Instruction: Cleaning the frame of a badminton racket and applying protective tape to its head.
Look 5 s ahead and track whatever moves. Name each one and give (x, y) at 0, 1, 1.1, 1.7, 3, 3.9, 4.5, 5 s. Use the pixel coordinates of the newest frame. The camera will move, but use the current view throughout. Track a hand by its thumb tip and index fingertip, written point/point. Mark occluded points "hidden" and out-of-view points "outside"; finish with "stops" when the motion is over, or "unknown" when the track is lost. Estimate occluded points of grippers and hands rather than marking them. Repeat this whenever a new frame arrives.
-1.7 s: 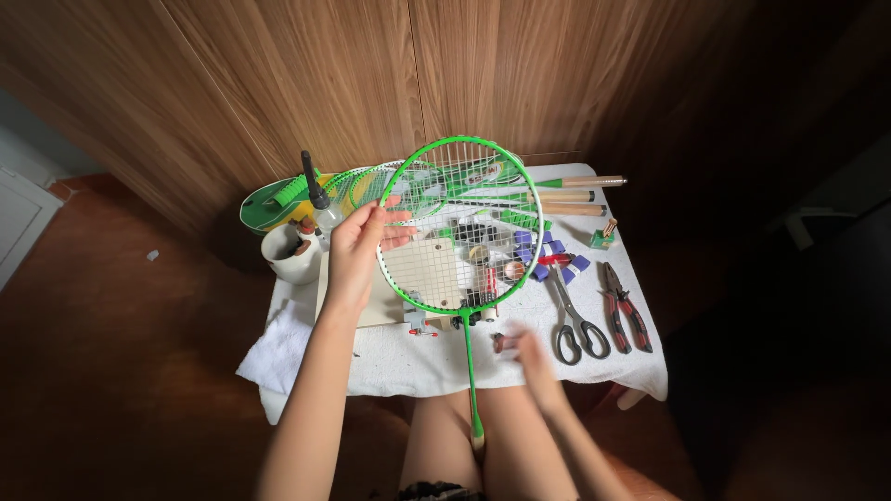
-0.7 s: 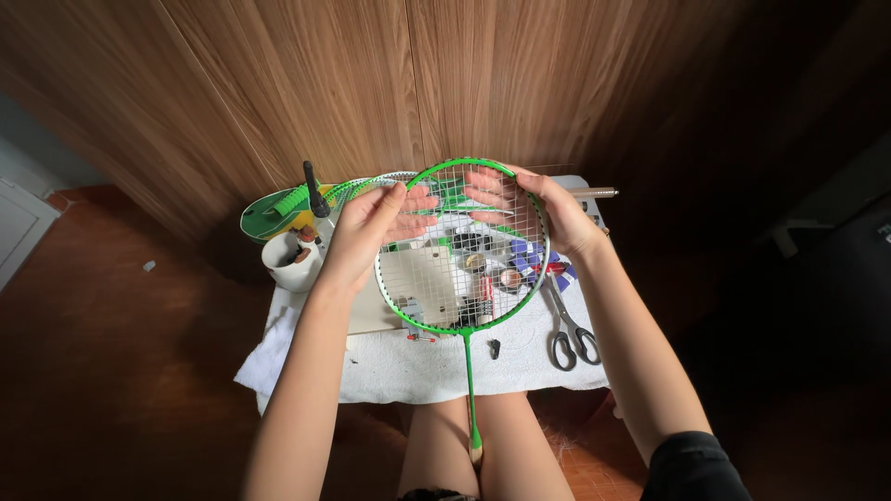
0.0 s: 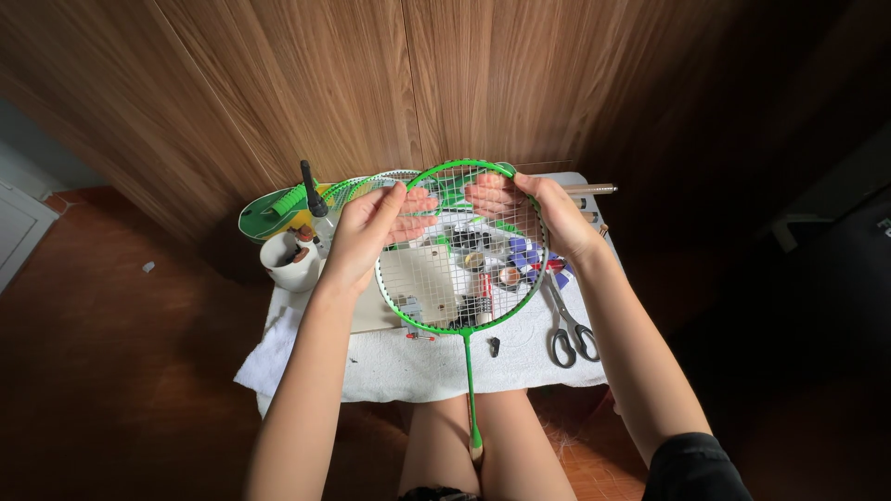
green and white badminton racket: (465, 330) (467, 333) (468, 333) (467, 331) (471, 324) (438, 292) (442, 231) (441, 261)
left hand: (397, 186)/(422, 195) (399, 187)/(425, 197) (399, 187)/(423, 194) (399, 187)/(426, 188) (382, 207)/(406, 195) (346, 206)/(353, 186) (355, 298)/(358, 271) (386, 441)/(397, 426)
right hand: (515, 176)/(478, 182) (520, 180)/(481, 190) (521, 179)/(482, 185) (523, 179)/(488, 188) (541, 176)/(500, 193) (464, 430)/(456, 409) (459, 419)/(460, 386) (453, 430)/(449, 410)

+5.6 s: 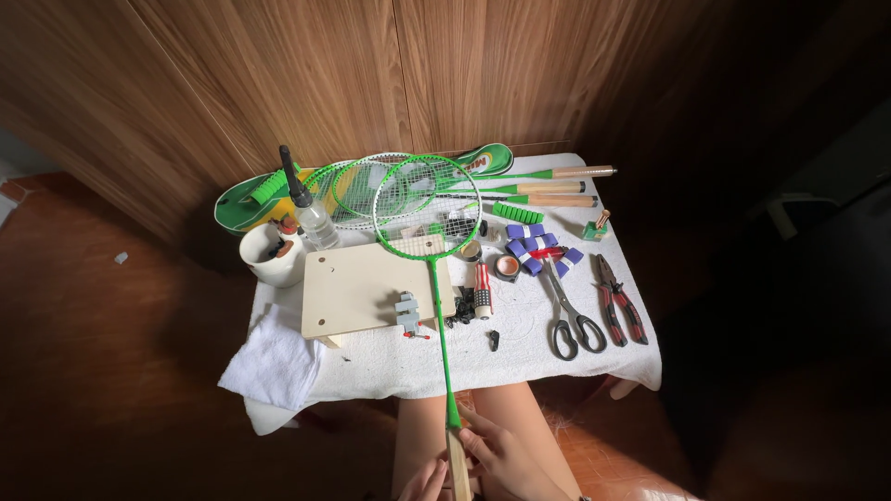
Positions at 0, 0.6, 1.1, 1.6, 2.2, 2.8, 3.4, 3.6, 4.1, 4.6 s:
clear spray bottle with black nozzle: (310, 213) (310, 213) (301, 214) (298, 179) (544, 402) (623, 443) (550, 468) (512, 478) (516, 465) (516, 468)
white cleaning cloth: (273, 362) (273, 362) (273, 362) (273, 362) (273, 362) (267, 363) (306, 362) (402, 365) (424, 364) (436, 368)
left hand: (437, 460)/(457, 442) (342, 407)/(346, 396) (301, 187)/(260, 179) (295, 167)/(283, 165) (535, 399)/(524, 361) (259, 372)/(234, 379) (254, 381)/(276, 350) (344, 362)/(371, 336) (382, 348)/(413, 326) (393, 351)/(423, 333)
right hand: (460, 438)/(454, 411) (533, 418)/(522, 403) (590, 411)/(581, 397) (599, 398)/(590, 387) (510, 427)/(562, 351) (604, 439)/(639, 390) (518, 475)/(513, 400) (485, 491)/(472, 415) (484, 470)/(484, 414) (484, 474)/(481, 413)

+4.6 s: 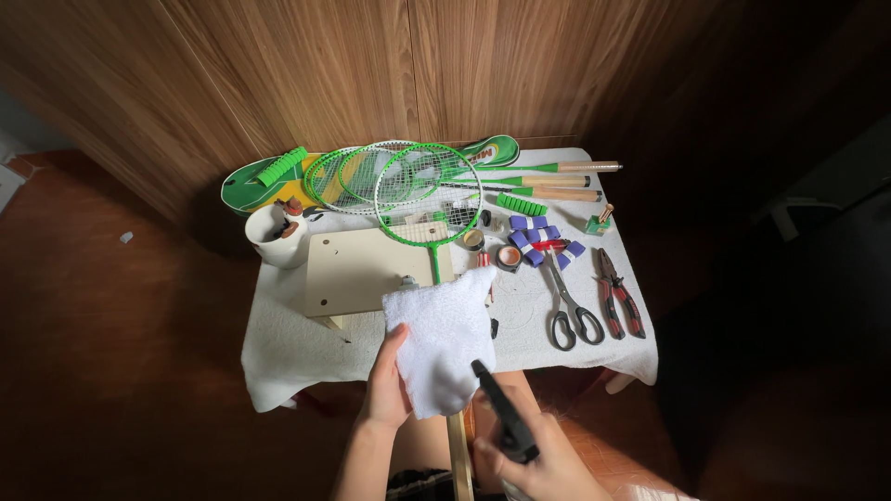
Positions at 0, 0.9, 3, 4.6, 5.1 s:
clear spray bottle with black nozzle: (515, 440) (497, 459) (261, 309) stops
white cleaning cloth: (441, 341) (440, 343) (429, 439) (438, 418) (510, 326)
left hand: (397, 328)/(426, 313) (398, 335)/(426, 320) (407, 468)/(409, 417) unknown
right hand: (482, 449)/(482, 390) (472, 469)/(465, 398) (481, 458)/(441, 417) (470, 434)/(453, 412) (500, 345)/(498, 333)

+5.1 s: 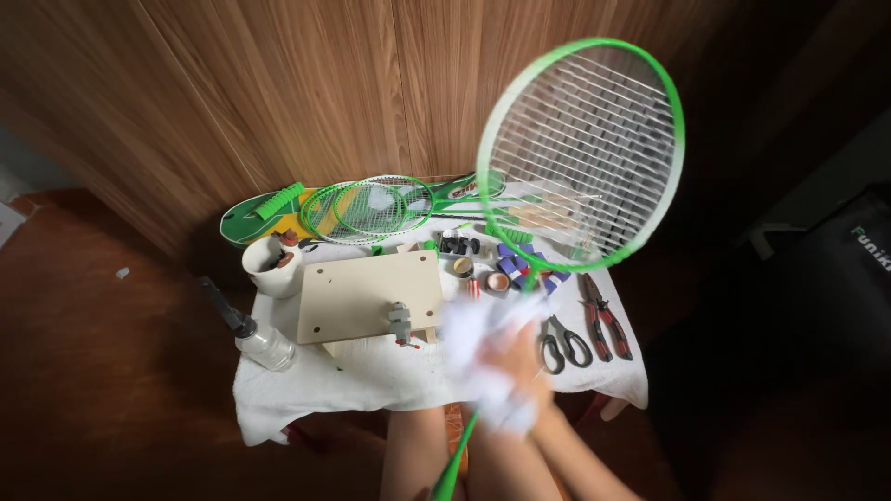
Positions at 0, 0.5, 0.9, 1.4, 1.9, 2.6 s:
green and white badminton racket: hidden hidden (476, 293) (450, 316) (467, 309) (455, 313)
white cleaning cloth: (490, 358) (494, 323) (464, 343) (492, 357) (467, 267) (462, 213)
right hand: (483, 379)/(481, 366) (487, 356)/(473, 317) (483, 331)/(466, 320) (503, 346)/(490, 353) (483, 286)/(458, 253) (463, 244)/(437, 206)

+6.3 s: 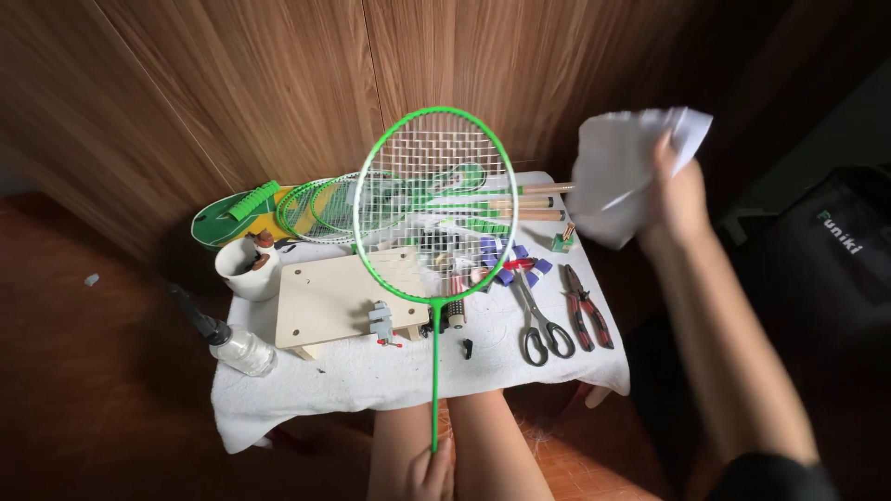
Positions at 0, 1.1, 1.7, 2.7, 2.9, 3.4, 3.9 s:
green and white badminton racket: (436, 301) (420, 309) (446, 314) (401, 306) (391, 298) (408, 277) (431, 290)
white cleaning cloth: (629, 173) (431, 426) (461, 379) (417, 416) (486, 365) (500, 346) (502, 350)
left hand: (447, 472)/(449, 458) (456, 469)/(435, 437) (467, 475)/(440, 489) (439, 472)/(446, 459) (442, 449)/(434, 467) (441, 425)/(431, 454) (441, 444)/(431, 469)
right hand: (633, 158)/(621, 156) (443, 469)/(421, 457) (503, 347)/(477, 339) (432, 401)/(427, 403) (501, 346)/(492, 347) (516, 315)/(528, 300) (492, 339)/(484, 321)

